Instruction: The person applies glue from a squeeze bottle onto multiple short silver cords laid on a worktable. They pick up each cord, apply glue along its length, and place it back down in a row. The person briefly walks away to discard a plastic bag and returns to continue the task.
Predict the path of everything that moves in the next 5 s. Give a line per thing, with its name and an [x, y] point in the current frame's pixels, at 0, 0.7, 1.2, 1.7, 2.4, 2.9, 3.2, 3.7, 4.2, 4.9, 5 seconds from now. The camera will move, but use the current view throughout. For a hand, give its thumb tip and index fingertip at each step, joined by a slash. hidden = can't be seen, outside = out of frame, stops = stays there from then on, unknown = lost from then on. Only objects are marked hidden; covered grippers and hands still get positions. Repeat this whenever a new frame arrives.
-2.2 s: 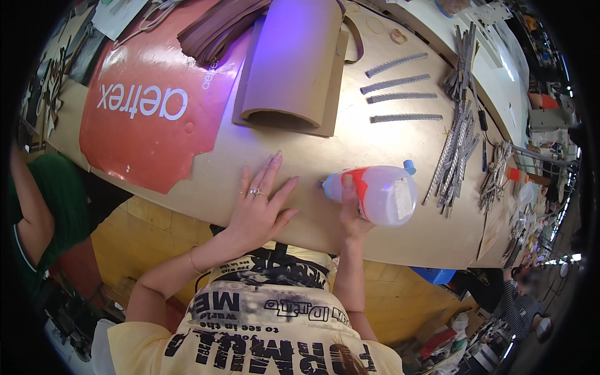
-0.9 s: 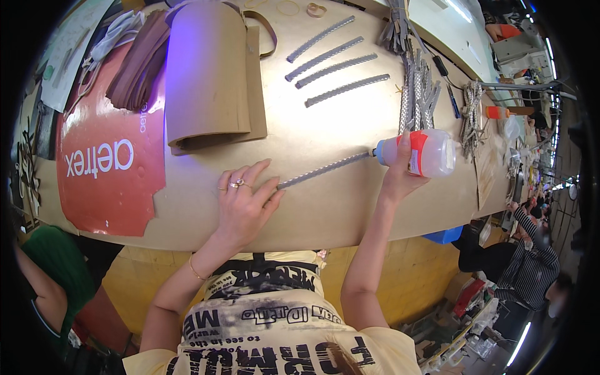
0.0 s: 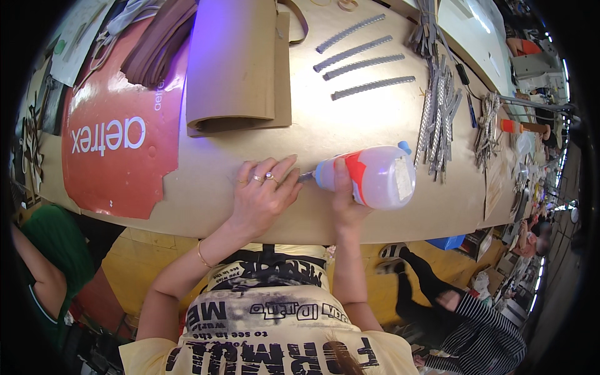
glue squeeze bottle with red label: [369, 177] [437, 202] [428, 204] [429, 204] [428, 204] [434, 215] [434, 201] [438, 158] [432, 160] [419, 167] [416, 169]
short silver braided cord: [308, 175] [360, 158] [378, 101] stops
short silver braided cord: hidden [422, 138] [422, 138] [412, 146] [431, 143] [419, 147] [347, 166] [333, 173] [334, 173] [358, 167] [357, 166]
left hand: [294, 186]/[293, 173] [329, 173]/[359, 148] [361, 109]/[386, 73] [417, 139]/[419, 114] [423, 160]/[426, 134] [393, 182]/[411, 162] [308, 205]/[335, 185] [362, 204]/[367, 171] [363, 203]/[366, 171] [310, 234]/[319, 195] [310, 235]/[319, 195]
right hand: [332, 164]/[375, 148] [449, 204]/[445, 189] [440, 205]/[432, 191] [443, 209]/[437, 192] [442, 210]/[435, 191] [446, 221]/[440, 200] [442, 200]/[439, 186] [425, 141]/[435, 141] [421, 142]/[430, 141] [404, 149]/[421, 147] [397, 153]/[416, 149]

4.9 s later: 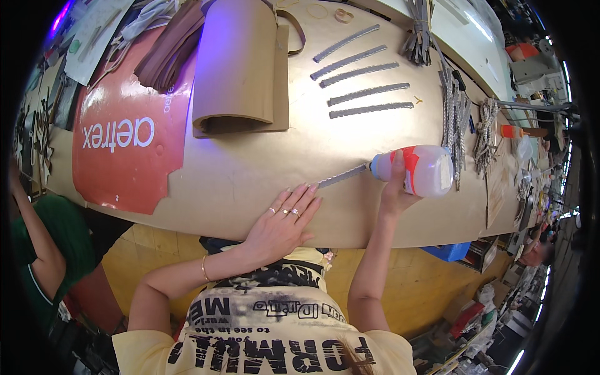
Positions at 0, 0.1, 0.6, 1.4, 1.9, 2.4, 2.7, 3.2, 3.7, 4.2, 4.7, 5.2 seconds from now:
glue squeeze bottle with red label: [414, 170] [411, 172] [426, 178] [425, 164] [395, 180] [385, 184] [361, 191] [400, 182] [361, 191] [339, 203] [407, 201] [426, 208]
short silver braided cord: [354, 172] [353, 171] [353, 171] [350, 173] [341, 177] [326, 183] [307, 190] [340, 177] [303, 191] [355, 168] [346, 176] [374, 161]
left hand: [308, 237]/[316, 199] [308, 238]/[316, 198] [308, 236]/[317, 198] [311, 235]/[318, 198] [312, 234]/[317, 199] [298, 228]/[296, 194] [298, 227]/[296, 193] [297, 226]/[297, 193] [293, 223]/[293, 197] [283, 216]/[277, 200] [305, 201]/[303, 182] [329, 166]/[326, 159]
right hand: [398, 153]/[416, 151] [391, 156]/[410, 152] [425, 166]/[429, 160] [414, 144]/[429, 144] [379, 163]/[394, 160] [358, 169]/[394, 159] [331, 179]/[356, 166] [386, 164]/[398, 161] [334, 177]/[356, 167] [306, 192]/[322, 180] [422, 198]/[413, 184] [442, 208]/[436, 193]

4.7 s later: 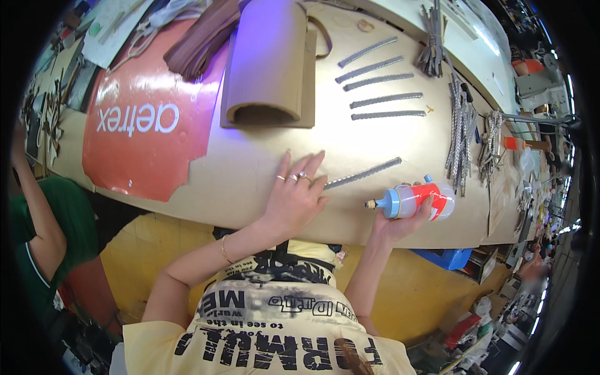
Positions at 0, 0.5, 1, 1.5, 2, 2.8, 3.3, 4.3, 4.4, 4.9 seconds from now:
glue squeeze bottle with red label: [417, 202] [433, 211] [431, 211] [430, 210] [429, 210] [433, 208] [454, 163] [432, 164] [434, 163] [447, 163]
short silver braided cord: [364, 174] [389, 163] [411, 57] [364, 36] stops
short silver braided cord: hidden hidden hidden hidden [447, 147] [368, 155] [363, 161] [372, 162] [371, 160] [368, 160]
left hand: [323, 198]/[322, 179] [346, 165]/[343, 159] [372, 56]/[369, 48] [338, 41]/[335, 29] [452, 128]/[461, 130] [324, 177]/[330, 156] [379, 209]/[390, 171] [325, 215]/[337, 178] [320, 216]/[331, 180] [314, 217]/[325, 181]
right hand: [432, 199]/[423, 186] [449, 211]/[443, 197] [444, 211]/[436, 199] [438, 211]/[432, 197] [437, 213]/[432, 196] [440, 206]/[436, 195] [445, 143]/[451, 149] [420, 145]/[437, 146] [428, 147]/[440, 149] [440, 144]/[448, 149]

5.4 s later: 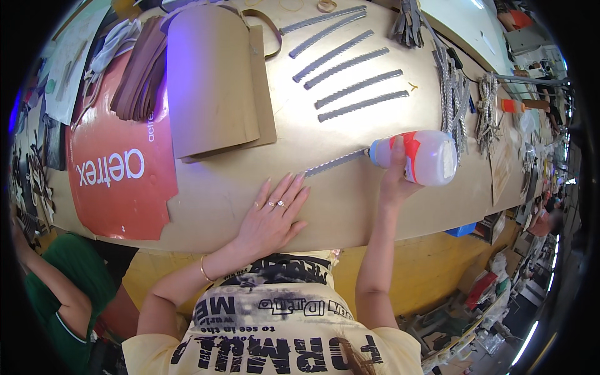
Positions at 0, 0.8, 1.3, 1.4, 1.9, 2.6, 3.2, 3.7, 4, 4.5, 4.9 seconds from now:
glue squeeze bottle with red label: [416, 157] [374, 173] [348, 181] [352, 177] [378, 171] [407, 185] [421, 197] [419, 198] [419, 198] [422, 198] [429, 207]
short silver braided cord: [335, 162] [314, 172] [314, 171] [314, 171] [314, 171] [354, 155] [375, 125] [373, 118] stops
right hand: [395, 138]/[417, 136] [339, 158]/[386, 142] [310, 171]/[322, 163] [329, 166]/[339, 157] [354, 155]/[383, 146] [420, 184]/[409, 166] [435, 198]/[427, 182] [432, 200]/[423, 183] [435, 202]/[422, 183] [437, 201]/[425, 182] [443, 213]/[431, 191]

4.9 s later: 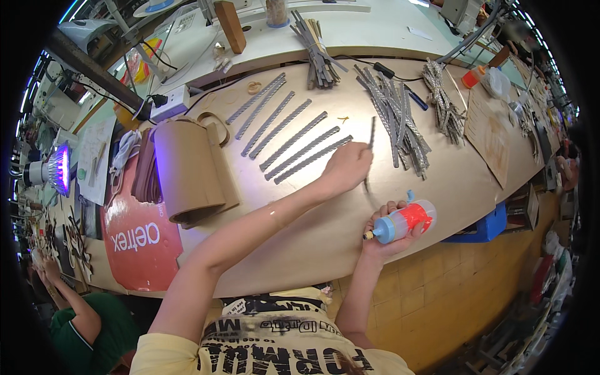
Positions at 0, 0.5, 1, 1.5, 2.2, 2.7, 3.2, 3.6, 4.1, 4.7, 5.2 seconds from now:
glue squeeze bottle with red label: [404, 221] [405, 205] [385, 171] [371, 184] [346, 206] [321, 224] [307, 241] [376, 211] [385, 181] [402, 205] [419, 221]
short silver braided cord: [370, 155] [327, 205] [322, 211] [319, 214] [308, 225] [291, 237] [312, 216] [311, 217] [310, 219] [328, 194] [335, 164]
left hand: [364, 151]/[361, 166] [312, 228]/[316, 209] [316, 252]/[313, 219] [317, 251]/[313, 217] [291, 267]/[286, 239] [283, 271]/[277, 244] [279, 264]/[268, 240] [282, 253]/[275, 239] [277, 252]/[272, 244] [292, 224]/[287, 219] [309, 195]/[301, 184]
right hand: [423, 221]/[402, 204] [398, 195]/[410, 186] [360, 164]/[382, 157] [349, 177]/[370, 167] [320, 203]/[338, 189] [294, 223]/[300, 215] [280, 241]/[290, 225] [373, 201]/[380, 191] [365, 167]/[386, 162] [405, 199]/[404, 190] [429, 218]/[424, 206]

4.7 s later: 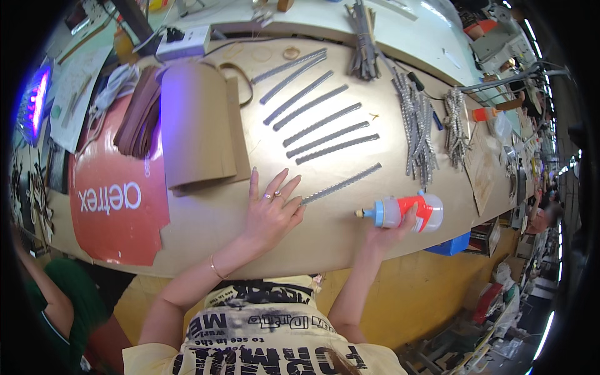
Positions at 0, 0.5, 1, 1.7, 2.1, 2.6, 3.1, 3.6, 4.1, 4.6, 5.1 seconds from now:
glue squeeze bottle with red label: [407, 212] [412, 227] [412, 227] [417, 233] [413, 214] [421, 217] [419, 215] [421, 218] [410, 200] [397, 206] [379, 212]
short silver braided cord: [342, 185] [356, 158] stops
short silver braided cord: hidden hidden [401, 155] [338, 200] [318, 213] [327, 211] [331, 211] [334, 210] [334, 210] [330, 210] [323, 213]
left hand: [299, 207]/[295, 202] [326, 182]/[320, 169] [419, 142]/[407, 134] [315, 216]/[311, 211] [290, 228]/[279, 213] [303, 234]/[312, 216] [308, 223]/[317, 207] [310, 222]/[320, 209] [311, 231]/[318, 212] stops
right hand: [413, 208]/[409, 198] [423, 228]/[418, 215] [426, 227]/[418, 214] [430, 234]/[424, 220] [417, 211]/[416, 198] [425, 212]/[424, 199] [424, 212]/[423, 199] [424, 213]/[426, 202] [395, 186]/[415, 185] [381, 191]/[398, 187] [375, 201]/[388, 195]

